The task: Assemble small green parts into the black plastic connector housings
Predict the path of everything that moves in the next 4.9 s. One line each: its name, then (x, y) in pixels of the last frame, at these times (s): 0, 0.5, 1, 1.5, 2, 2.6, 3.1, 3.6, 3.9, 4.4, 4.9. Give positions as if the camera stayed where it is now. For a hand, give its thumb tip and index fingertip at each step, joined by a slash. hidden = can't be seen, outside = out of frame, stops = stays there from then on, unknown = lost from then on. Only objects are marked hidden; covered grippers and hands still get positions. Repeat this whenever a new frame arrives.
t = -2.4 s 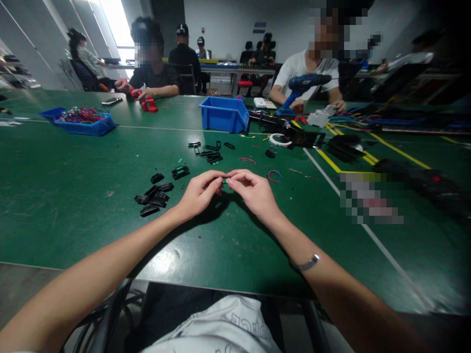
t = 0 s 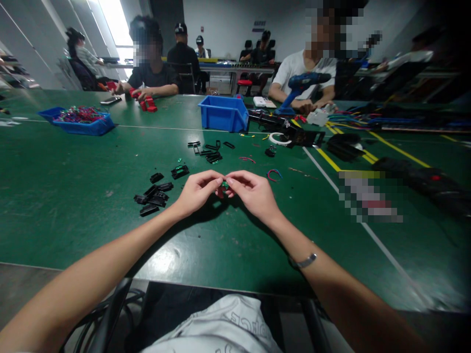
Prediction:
left hand: (223, 181)/(228, 183) (224, 180)/(229, 182) (224, 180)/(229, 181) (224, 180)/(228, 181) (224, 180)/(230, 178) (225, 179)/(229, 175) (225, 183)/(228, 181) (223, 189)/(225, 194) stops
right hand: (226, 181)/(225, 179) (227, 179)/(227, 176) (227, 179)/(227, 176) (228, 179)/(227, 177) (224, 184)/(226, 170) (225, 184)/(228, 167) (225, 184)/(226, 169) (222, 192)/(220, 180) stops

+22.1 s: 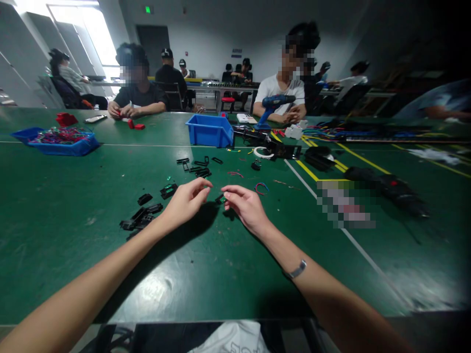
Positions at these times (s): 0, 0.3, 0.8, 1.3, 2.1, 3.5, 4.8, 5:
black connector housing with green insert: (219, 198) (214, 201) (212, 204) stops
left hand: (211, 190)/(212, 195) (206, 200)/(210, 211) (216, 209)/(215, 205) (214, 205)/(212, 201) (210, 206)/(215, 194) (209, 206)/(215, 196) (207, 206)/(216, 201) (206, 206)/(216, 201)
right hand: (224, 194)/(221, 191) (219, 197)/(217, 193) (216, 200)/(214, 197) (217, 197)/(219, 196) (214, 201)/(215, 203) stops

